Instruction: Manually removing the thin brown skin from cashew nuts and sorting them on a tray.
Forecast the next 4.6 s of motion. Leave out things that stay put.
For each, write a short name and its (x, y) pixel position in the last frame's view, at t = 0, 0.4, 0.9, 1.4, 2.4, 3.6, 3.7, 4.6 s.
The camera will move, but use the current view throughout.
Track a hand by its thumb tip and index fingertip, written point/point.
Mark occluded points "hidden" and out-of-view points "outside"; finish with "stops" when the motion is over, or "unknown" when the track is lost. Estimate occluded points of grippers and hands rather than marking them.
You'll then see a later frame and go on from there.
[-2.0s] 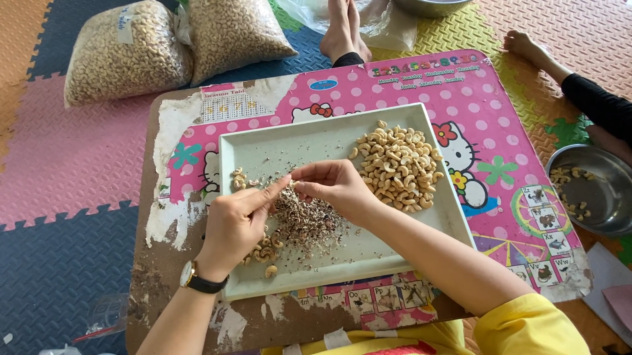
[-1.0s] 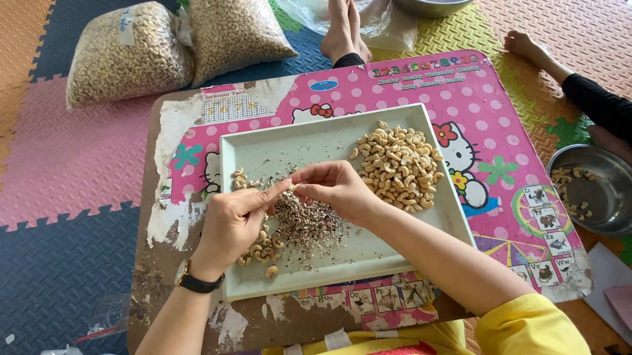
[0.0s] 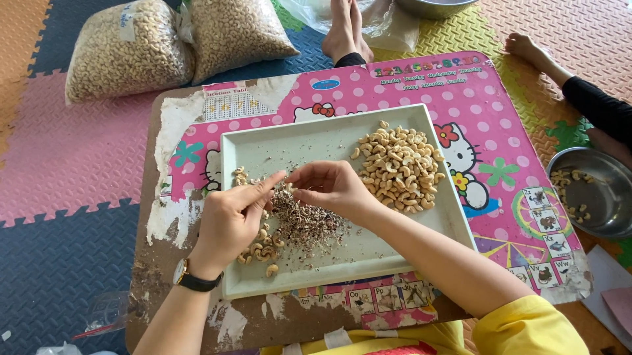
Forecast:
left hand: (269, 188)/(285, 173) (271, 190)/(280, 187) (280, 195)/(294, 168) (281, 195)/(292, 167) (282, 200)/(297, 174) (279, 197)/(292, 171) stops
right hand: (296, 194)/(293, 181) (299, 187)/(296, 177) (302, 183)/(298, 172) (300, 181)/(302, 169) (301, 182)/(300, 172) (296, 193)/(297, 172) stops

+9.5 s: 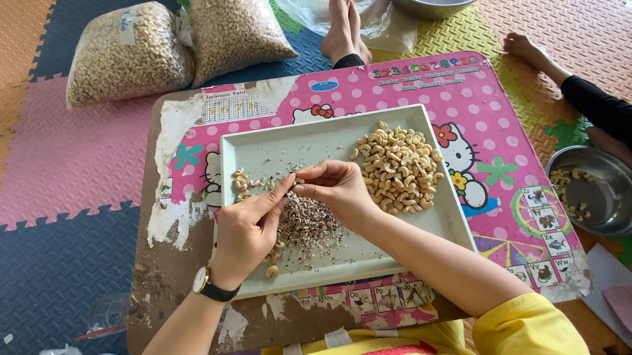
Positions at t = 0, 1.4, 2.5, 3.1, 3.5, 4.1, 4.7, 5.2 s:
small black-handled knife: (259, 213) (259, 213) (254, 210) (251, 209) (252, 209) (251, 209) (251, 200) (213, 187)
cashew nut: (299, 180) (298, 179) (295, 179) (293, 182) (294, 182) (293, 184) (298, 189) (386, 162)
left hand: (283, 197)/(298, 176) (282, 197)/(297, 175) (279, 197)/(295, 177) (275, 196)/(295, 178) (280, 197)/(296, 176) (275, 195)/(295, 177) (268, 188)/(274, 161) (230, 174)/(241, 154)
right hand: (295, 192)/(301, 174) (297, 192)/(298, 173) (300, 186)/(297, 170) (300, 187)/(297, 173) (301, 188)/(297, 172) (302, 189)/(297, 175) (301, 194)/(298, 180) (389, 172)/(383, 158)

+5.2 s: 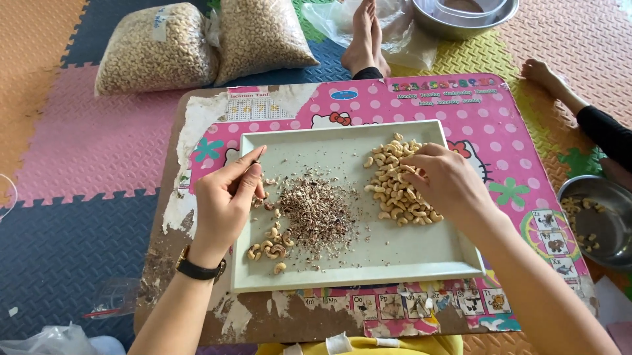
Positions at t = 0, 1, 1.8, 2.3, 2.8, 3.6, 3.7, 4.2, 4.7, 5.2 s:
small black-handled knife: (240, 177) (244, 196) (281, 201) (276, 203) stops
left hand: (257, 166)/(268, 148) (267, 178)/(282, 160) (302, 192)/(319, 172) (299, 191)/(315, 170) (294, 192)/(315, 174) (293, 188)/(314, 171) (295, 188)/(315, 170) (295, 188)/(316, 172) (300, 190)/(318, 173) (300, 190)/(318, 173)
right hand: (408, 179)/(403, 164) (294, 206)/(292, 192) (322, 174)/(316, 168) (317, 185)/(313, 173) (317, 185)/(315, 175) (315, 187)/(314, 176) (315, 187)/(314, 175) (314, 189)/(316, 175) stops

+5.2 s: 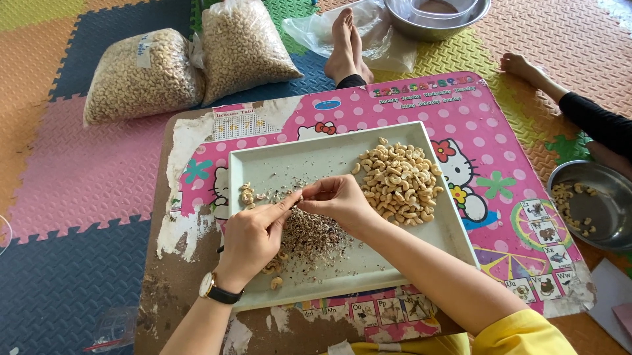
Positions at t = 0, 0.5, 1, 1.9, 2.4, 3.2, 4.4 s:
right hand: (301, 209)/(304, 194) (299, 208)/(302, 194) (301, 204)/(299, 196) (307, 192)/(298, 190) (308, 194)/(296, 190) (307, 198)/(297, 192) (301, 203)/(297, 192)

